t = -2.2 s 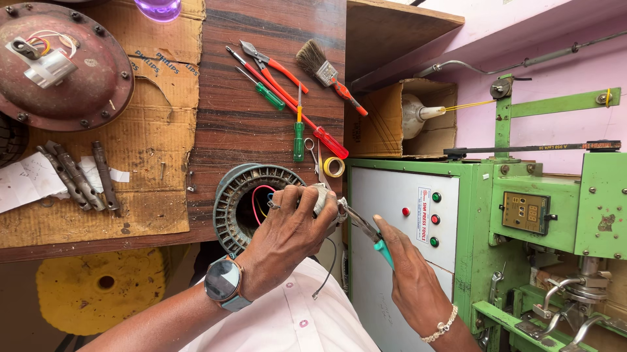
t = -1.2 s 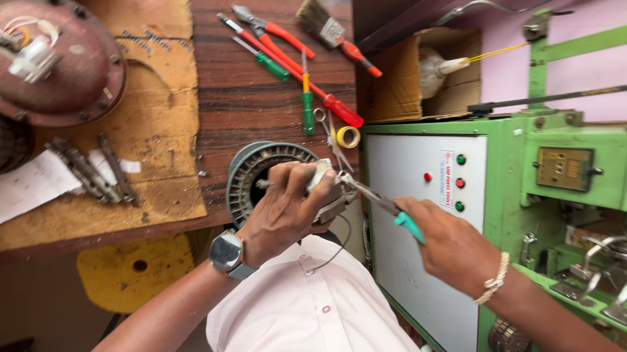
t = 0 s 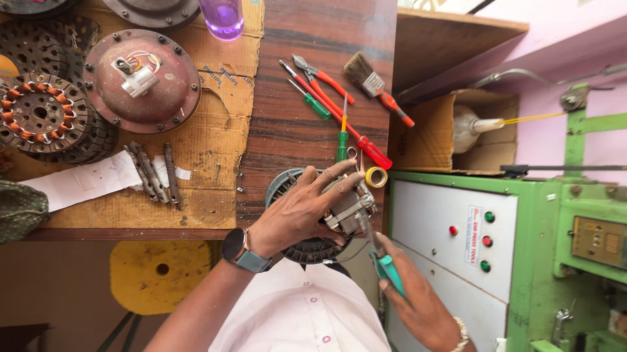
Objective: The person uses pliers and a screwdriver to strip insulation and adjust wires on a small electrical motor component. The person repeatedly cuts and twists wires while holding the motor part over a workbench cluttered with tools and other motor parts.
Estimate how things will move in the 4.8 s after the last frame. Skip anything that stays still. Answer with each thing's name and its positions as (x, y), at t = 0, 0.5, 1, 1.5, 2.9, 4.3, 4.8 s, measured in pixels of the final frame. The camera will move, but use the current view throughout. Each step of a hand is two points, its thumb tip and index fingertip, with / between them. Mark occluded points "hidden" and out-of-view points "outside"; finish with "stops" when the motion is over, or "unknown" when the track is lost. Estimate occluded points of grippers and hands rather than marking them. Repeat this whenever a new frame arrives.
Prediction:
small motor stator with wires: (350, 205) (353, 207) (351, 208) (358, 212) (330, 186) (339, 242) (335, 227)
teal-handled needle-nose pliers: (380, 256) (379, 256) (383, 253) (393, 238) (378, 227) (381, 291) (372, 260)
round grey ribbed motor housing: (306, 215) (297, 219) (294, 226) (293, 244) (286, 257) (285, 255) (287, 264)
left hand: (336, 246)/(359, 172) (350, 239)/(363, 176) (348, 243)/(350, 173) (370, 248)/(344, 183) (329, 206)/(325, 152) (331, 262)/(335, 223) (327, 250)/(331, 204)
right hand: (382, 283)/(382, 235) (394, 285)/(377, 235) (383, 271)/(375, 242) (398, 245)/(389, 221) (389, 243)/(371, 212) (387, 320)/(376, 299) (390, 276)/(371, 247)

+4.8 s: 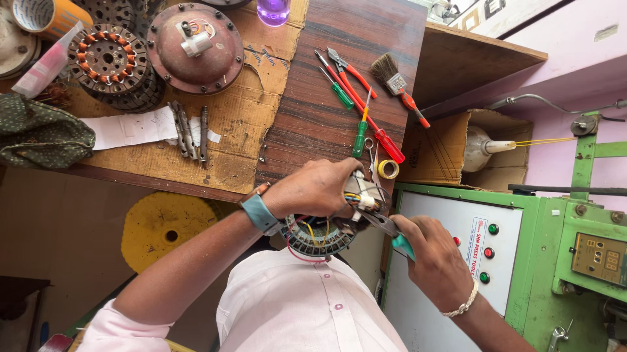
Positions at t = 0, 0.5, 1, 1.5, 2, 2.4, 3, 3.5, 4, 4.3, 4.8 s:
small motor stator with wires: (362, 196) (361, 210) (362, 205) (347, 199) (331, 176) (342, 157) (323, 172) (312, 168) (313, 157) (313, 146) (317, 146)
teal-handled needle-nose pliers: (394, 232) (410, 258) (402, 237) (403, 228) (346, 211) hidden hidden hidden (355, 186) (355, 186) hidden
green screwdriver with yellow collar: (363, 124) (363, 124) (363, 124) (363, 124) (363, 124) (363, 124) (340, 112) (343, 103) (407, 142) (384, 191) (361, 181)
round grey ribbed motor housing: (316, 220) (316, 218) (320, 215) (313, 216) (307, 204) (315, 172) (327, 167) stops
left hand: (354, 215)/(360, 175) (336, 219)/(385, 187) (338, 207)/(386, 186) (329, 210)/(366, 175) (327, 196)/(348, 151) (339, 179)/(362, 127) (298, 172)/(325, 125) (305, 172)/(319, 140) (295, 164)/(322, 135) (306, 145)/(302, 93) (315, 147)/(326, 100)
right hand: (409, 250)/(395, 218) (418, 289)/(402, 249) (422, 271)/(401, 231) (399, 245)/(392, 222) (358, 181)/(360, 167) (352, 173)/(353, 152) (337, 128)/(336, 115) (329, 116)/(340, 94) (397, 157)/(383, 145) (378, 211)/(376, 186) (359, 210)/(357, 182)

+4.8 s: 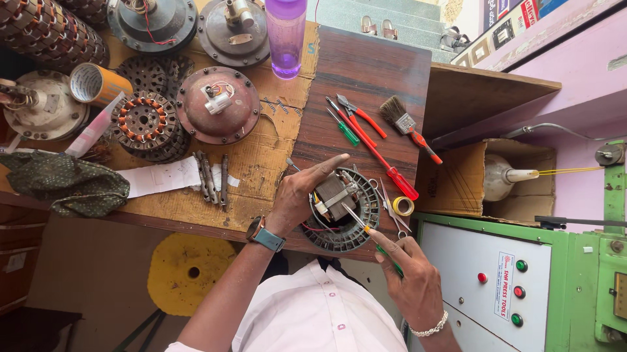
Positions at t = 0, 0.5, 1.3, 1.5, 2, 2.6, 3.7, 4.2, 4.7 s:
small motor stator with wires: (335, 197) (339, 192) (344, 201) (343, 205) (349, 204) (354, 208) (356, 217) stops
green screwdriver with yellow collar: (372, 235) (369, 226) (371, 218) (365, 224) (384, 212) (372, 236) (391, 240) (370, 243) (380, 239)
left hand: (333, 197)/(342, 157) (337, 196)/(344, 162) (341, 207)/(345, 178) (344, 206)/(345, 181) (341, 209)/(349, 181) (351, 215)/(349, 190) (339, 218)/(352, 198) (352, 221)/(352, 199) (351, 225)/(353, 201)
right hand: (378, 256)/(374, 229) (378, 250)/(372, 216) (371, 246)/(366, 223) (361, 239)/(365, 221) (390, 243)/(389, 219) (367, 242)/(374, 227) (401, 255)/(402, 236) (368, 253)/(375, 234) (379, 251)/(385, 235)

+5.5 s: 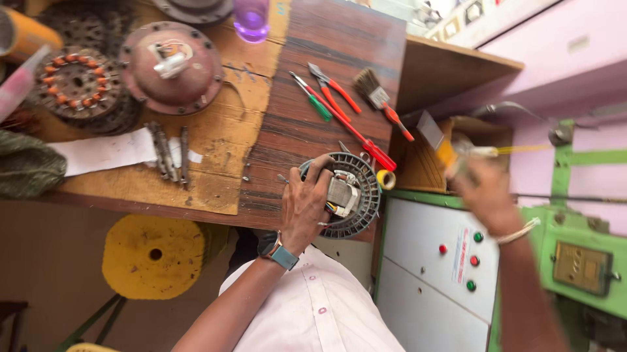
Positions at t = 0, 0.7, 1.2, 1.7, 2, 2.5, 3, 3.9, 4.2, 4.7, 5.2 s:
small motor stator with wires: (341, 195) (274, 187) (345, 198) (346, 212) (339, 219) (354, 237) (343, 246) (341, 220) (335, 209) (349, 196) (317, 232)
green screwdriver with yellow collar: (451, 159) (357, 213) stops
left hand: (318, 208)/(328, 179) (272, 192)/(259, 161) (326, 255)/(307, 190) (217, 232)/(207, 189) (236, 254)/(204, 201) (330, 267)/(340, 227) (338, 257)/(330, 215) (322, 244)/(318, 188) (345, 264)/(319, 169) (333, 306)/(332, 214) (287, 260)/(301, 197)
right hand: (442, 168)/(454, 149) (348, 211)/(336, 173) (394, 204)/(343, 163) (403, 206)/(345, 179) (394, 226)/(348, 186) (412, 237)/(355, 203) (396, 248)/(343, 208) (392, 193)/(347, 184) (391, 200)/(354, 173) (402, 189)/(367, 169) (369, 225)/(342, 194)

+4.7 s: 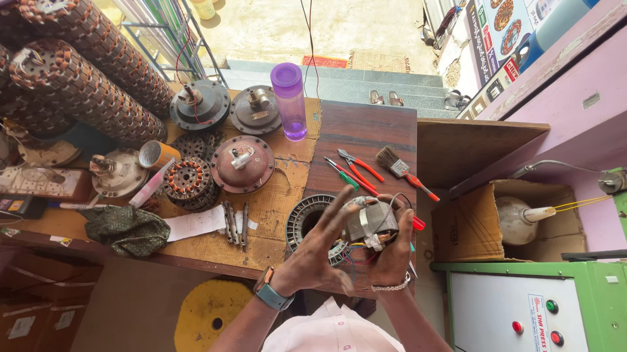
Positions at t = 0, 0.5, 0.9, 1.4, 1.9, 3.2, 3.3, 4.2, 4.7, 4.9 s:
small motor stator with wires: (372, 222) (345, 243) (283, 238) (306, 247) (302, 227) (355, 233) (354, 232) stops
green screwdriver with yellow collar: (362, 206) (362, 206) (362, 206) (362, 206) (362, 206) (359, 235) (359, 233) (370, 239) (371, 252) (371, 247)
left hand: (355, 298)/(348, 213) (320, 254)/(334, 221) (244, 250)/(290, 231) (293, 293)/(296, 204) (325, 254)/(296, 204) (374, 253)/(346, 212) (377, 248)/(343, 211) (370, 254)/(347, 210) (362, 251)/(350, 206) (360, 255)/(351, 204)
right hand: (413, 214)/(385, 202) (382, 234)/(364, 216) (298, 226)/(293, 212) (343, 212)/(336, 188) (378, 218)/(379, 217) (374, 282)/(372, 252) (375, 284)/(371, 255) (383, 272)/(378, 254) (383, 264)/(363, 268) (370, 264)/(370, 259)

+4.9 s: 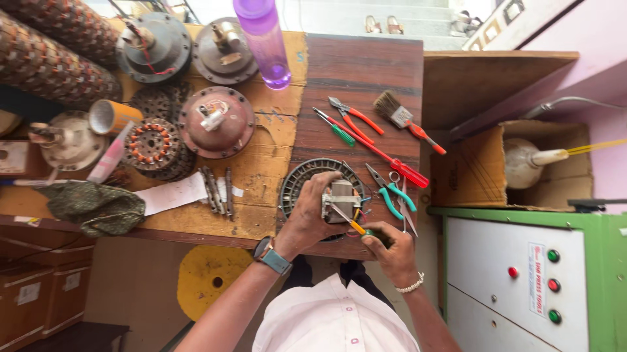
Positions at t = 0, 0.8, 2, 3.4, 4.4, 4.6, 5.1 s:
small motor stator with wires: (340, 201) (341, 179) (345, 183) (341, 191) (319, 216) (336, 182) (311, 192)
green screwdriver with yellow collar: (362, 232) (354, 230) (351, 219) (472, 203) (351, 232) (351, 234) hidden
left hand: (350, 230)/(339, 174) (361, 201)/(333, 156) (362, 210)/(345, 157) (358, 220)/(341, 167) (286, 166)/(308, 143) (271, 169)/(310, 151) (284, 198)/(298, 156)
right hand: (362, 237)/(362, 227) (362, 228)/(336, 231) (356, 220)/(345, 239) (465, 212)/(470, 210) (325, 247)/(332, 187) (330, 205)/(350, 176) (329, 196)/(336, 172)

